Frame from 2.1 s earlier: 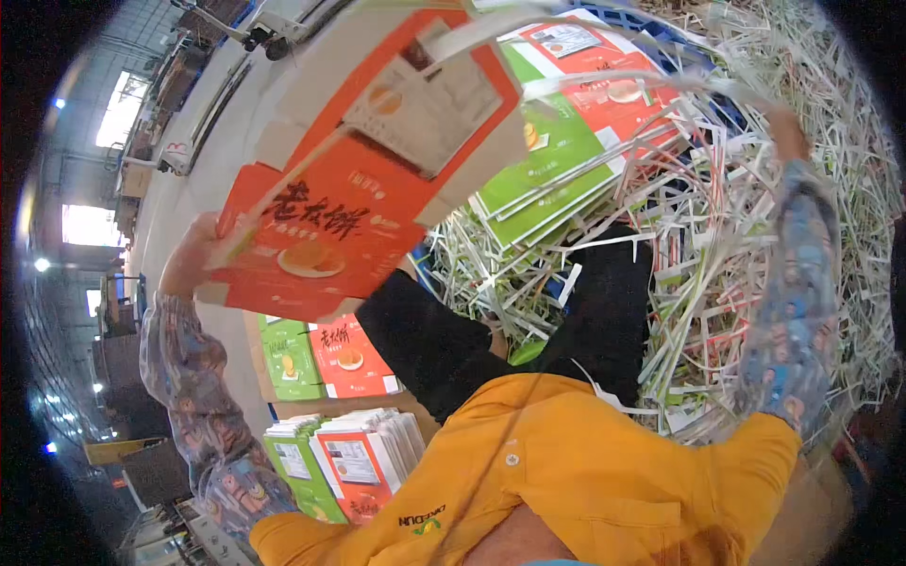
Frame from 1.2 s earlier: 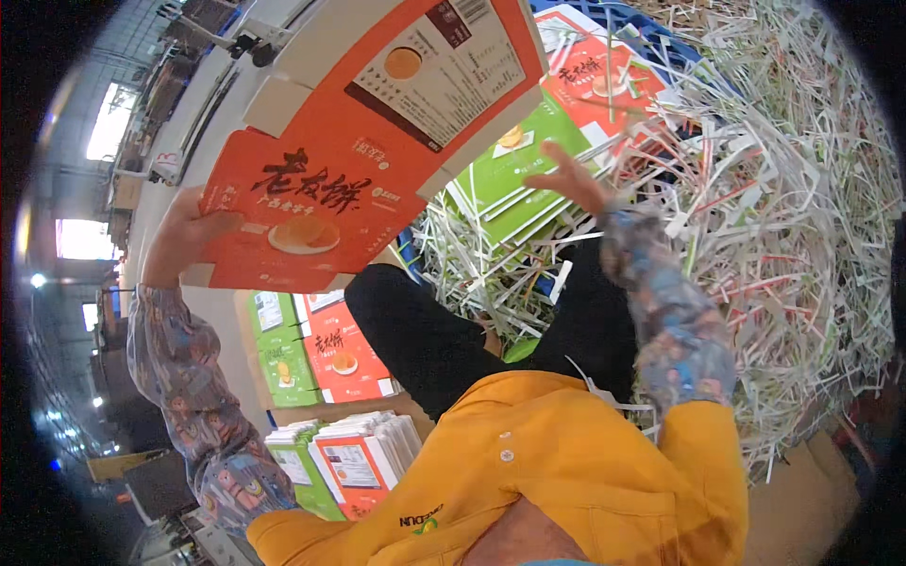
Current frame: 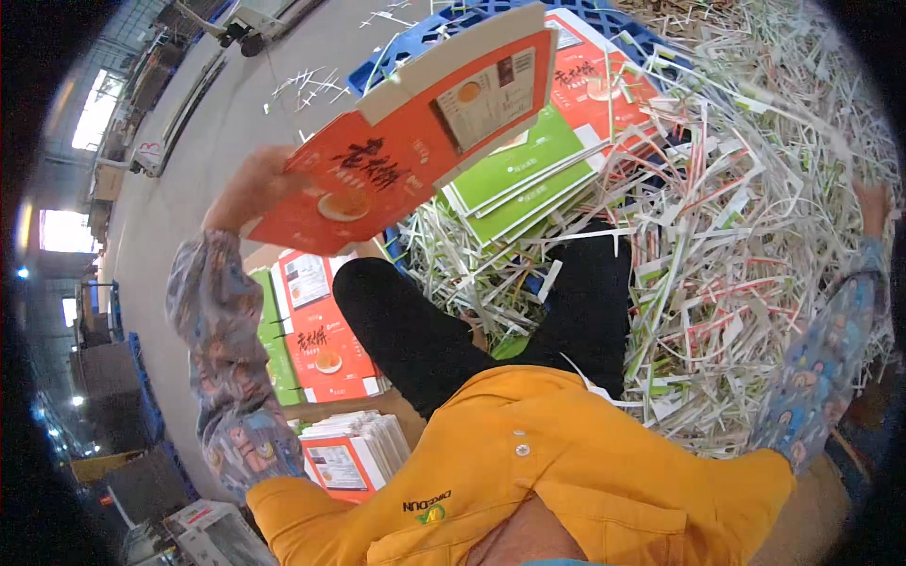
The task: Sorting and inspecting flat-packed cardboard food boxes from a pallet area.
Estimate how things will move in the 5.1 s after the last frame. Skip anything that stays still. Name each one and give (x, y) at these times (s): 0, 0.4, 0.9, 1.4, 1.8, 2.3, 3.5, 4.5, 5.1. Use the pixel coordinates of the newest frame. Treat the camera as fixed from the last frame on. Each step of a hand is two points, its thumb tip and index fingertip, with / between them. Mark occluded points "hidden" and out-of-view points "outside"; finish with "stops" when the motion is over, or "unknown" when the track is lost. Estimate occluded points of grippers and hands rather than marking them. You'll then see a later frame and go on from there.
stack of orange flat box blanks: (408, 141) (500, 141) (478, 143) (486, 121) (296, 154) (310, 347) (318, 331) stops
stack of green flat box blanks: (517, 153) (517, 153) (517, 153) (517, 153) (517, 153) (517, 153) (517, 153) (517, 153) (420, 142)
stack of orange flat box blanks: (592, 74) (592, 74) (592, 74) (592, 74) (592, 74) (592, 74) (592, 74) (592, 74) (439, 111)
left hand: (289, 199)/(292, 184) (409, 155)/(407, 151) (376, 194)/(353, 174) (405, 195)/(404, 185) (263, 302)/(255, 297) (329, 403)/(322, 403) (352, 386)/(345, 401) (475, 221)/(467, 216) (468, 213)/(457, 212)
right hand: (826, 144)/(832, 134) (614, 102)/(635, 66) (587, 87)/(589, 73) (599, 79)/(607, 65) (355, 62)/(359, 44) (239, 238)/(228, 230) (538, 222)/(543, 220) (513, 191)/(510, 191) (523, 183)/(519, 187)

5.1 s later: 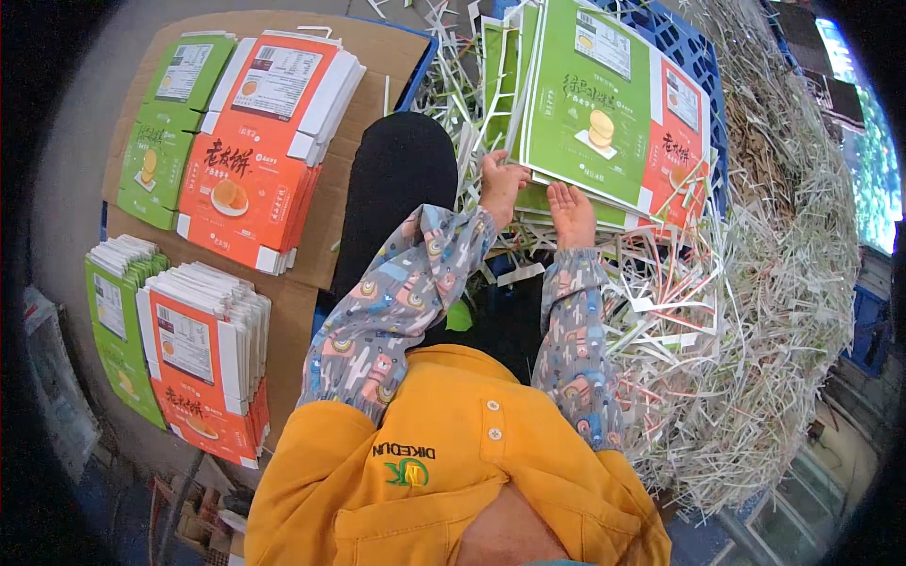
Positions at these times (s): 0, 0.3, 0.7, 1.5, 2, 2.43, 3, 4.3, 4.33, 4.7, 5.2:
stack of green flat box blanks: (595, 102) (594, 102) (598, 105) (594, 97) (607, 96) (593, 95) (588, 88) (558, 159) (559, 159) (553, 160) (568, 163)
stack of orange flat box blanks: (681, 144) (676, 141) (673, 137) (672, 135) (674, 135) (672, 133) (666, 132) (693, 203) (696, 209) (721, 236) (747, 300)
left hand: (522, 169)/(507, 154) (525, 168)/(523, 151) (523, 164)/(524, 157) (529, 152)/(531, 150) (516, 165)/(518, 160) (516, 166)/(511, 155) (503, 119)/(509, 120) (522, 232)/(518, 215) (523, 232)/(519, 214) (525, 230)/(521, 218) (538, 203)/(536, 192)
right hand: (575, 186)/(564, 183) (577, 170)/(567, 166) (584, 181)/(583, 180) (578, 167)/(572, 165) (603, 165)/(597, 159) (570, 163)/(563, 159) (564, 145)/(556, 145) (567, 258)/(564, 244) (569, 259)/(566, 245) (575, 269)/(561, 262) (600, 287)/(586, 281)

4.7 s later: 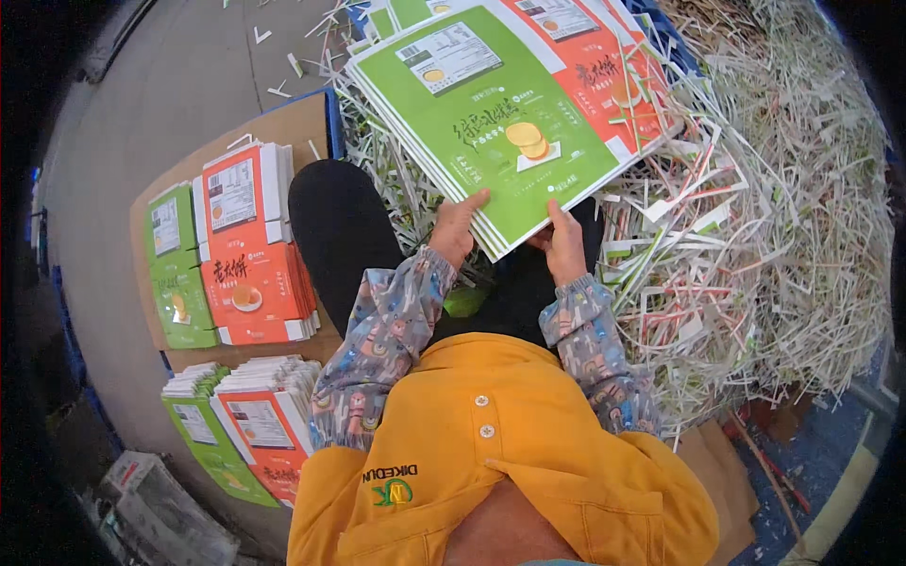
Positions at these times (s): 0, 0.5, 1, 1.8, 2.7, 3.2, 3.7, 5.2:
stack of green flat box blanks: (488, 116) (504, 111) (504, 92) (503, 121) (528, 148) (542, 167) (557, 175) (545, 170)
stack of orange flat box blanks: (595, 64) (616, 83) (621, 81) (624, 96) (623, 90) (622, 93) (638, 106) (623, 100)
left hand: (484, 192)/(480, 183) (471, 163)/(470, 154) (460, 141)/(462, 132) (498, 220)/(503, 221) (377, 130)/(393, 134) (155, 123)/(164, 113) (331, 36)/(314, 35) (456, 216)/(451, 211)
right hand: (555, 201)/(541, 202) (575, 204)/(558, 206) (620, 260)/(618, 265) (561, 178)/(558, 170) (623, 206)/(612, 197) (637, 222)/(622, 214) stops

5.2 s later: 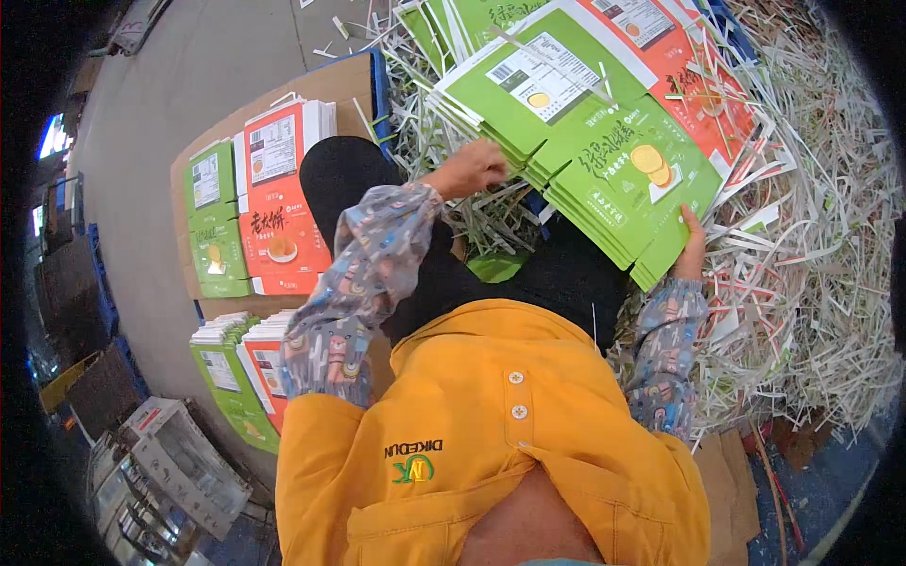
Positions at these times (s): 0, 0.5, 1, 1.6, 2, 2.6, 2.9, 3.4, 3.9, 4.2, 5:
stack of green flat box blanks: (597, 141) (590, 139) (588, 135) (580, 159) (510, 126) (498, 123) (499, 111) (450, 102) (442, 143) (450, 135) (336, 199)
stack of orange flat box blanks: (679, 78) (666, 65) (689, 66) (692, 74) (663, 82) (673, 83) (685, 68) (664, 76) stops
left hand: (502, 180)/(497, 175) (447, 90)/(443, 87) (435, 47)/(426, 51) (367, 33)/(362, 45) (449, 183)/(465, 180) (448, 188)/(449, 175) (458, 179)/(452, 161) (348, 153)/(352, 133) (345, 203)/(352, 185) (351, 196)/(354, 172) (134, 293)/(158, 222)
right hand: (687, 209)/(673, 203) (683, 213)/(673, 205) (670, 220)/(667, 210) (676, 234)/(660, 224) (574, 217)/(566, 209) (676, 155)/(672, 148) (667, 145)/(666, 139) (686, 159)/(680, 151) (692, 178)/(702, 176) (575, 84)/(583, 47) (520, 76)/(522, 49)

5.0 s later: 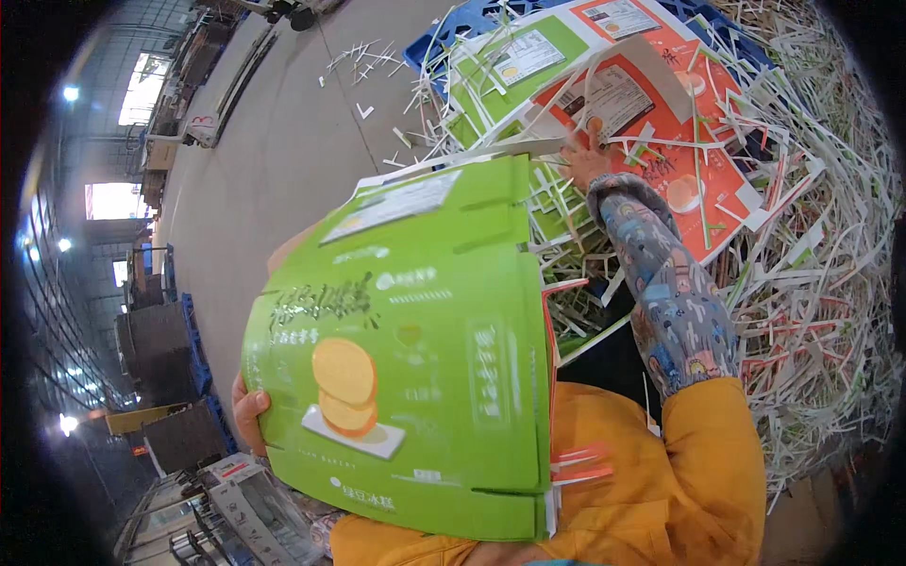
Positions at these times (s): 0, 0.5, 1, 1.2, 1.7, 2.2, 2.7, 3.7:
stack of green flat box blanks: (403, 318) (409, 288) (407, 261) (367, 289) (403, 219) (567, 215) (558, 202) (647, 241)
left hand: (259, 374)/(274, 330) (281, 360)/(294, 318) (291, 347)/(298, 301) (258, 394)/(259, 344) (270, 266)/(272, 234) (513, 259)/(517, 247) (509, 253)/(514, 244) (467, 160)/(462, 153)
right hand: (561, 168)/(557, 140) (575, 162)/(577, 124) (520, 113)/(515, 91) (563, 96)/(565, 87) (640, 152)/(612, 166) (683, 240)/(676, 250) (774, 225)/(772, 238) (792, 286)/(786, 218)

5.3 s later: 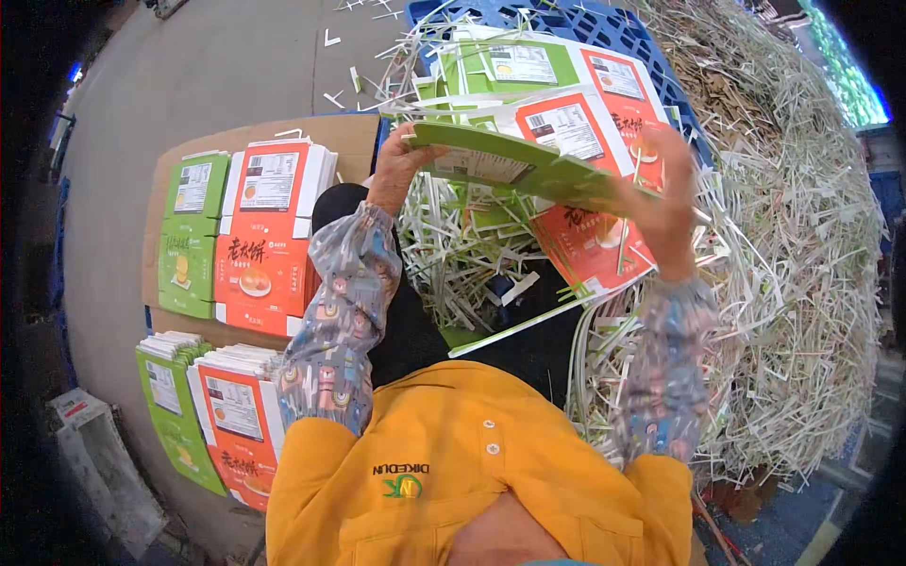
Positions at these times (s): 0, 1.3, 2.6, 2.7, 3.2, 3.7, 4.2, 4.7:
stack of green flat box blanks: (531, 167) (231, 163) (182, 205) (187, 225) stops
stack of orange flat box blanks: (583, 191) (583, 191) (583, 191) (577, 179) (580, 188) (612, 216) (602, 222) (611, 211)
left hand: (441, 149)/(438, 135) (197, 321)/(180, 301) (190, 286)/(178, 302) (193, 285)/(181, 299) (249, 186)/(243, 177) (528, 246)/(531, 243) (506, 249)/(507, 248) (539, 252)/(539, 241)
right hand: (640, 180)/(665, 147) (274, 54)/(276, 45) (639, 224)/(637, 231) (647, 247)/(645, 250) (638, 290)/(635, 288) (608, 292)/(608, 283) (657, 273)/(642, 275) (625, 285)/(612, 278)

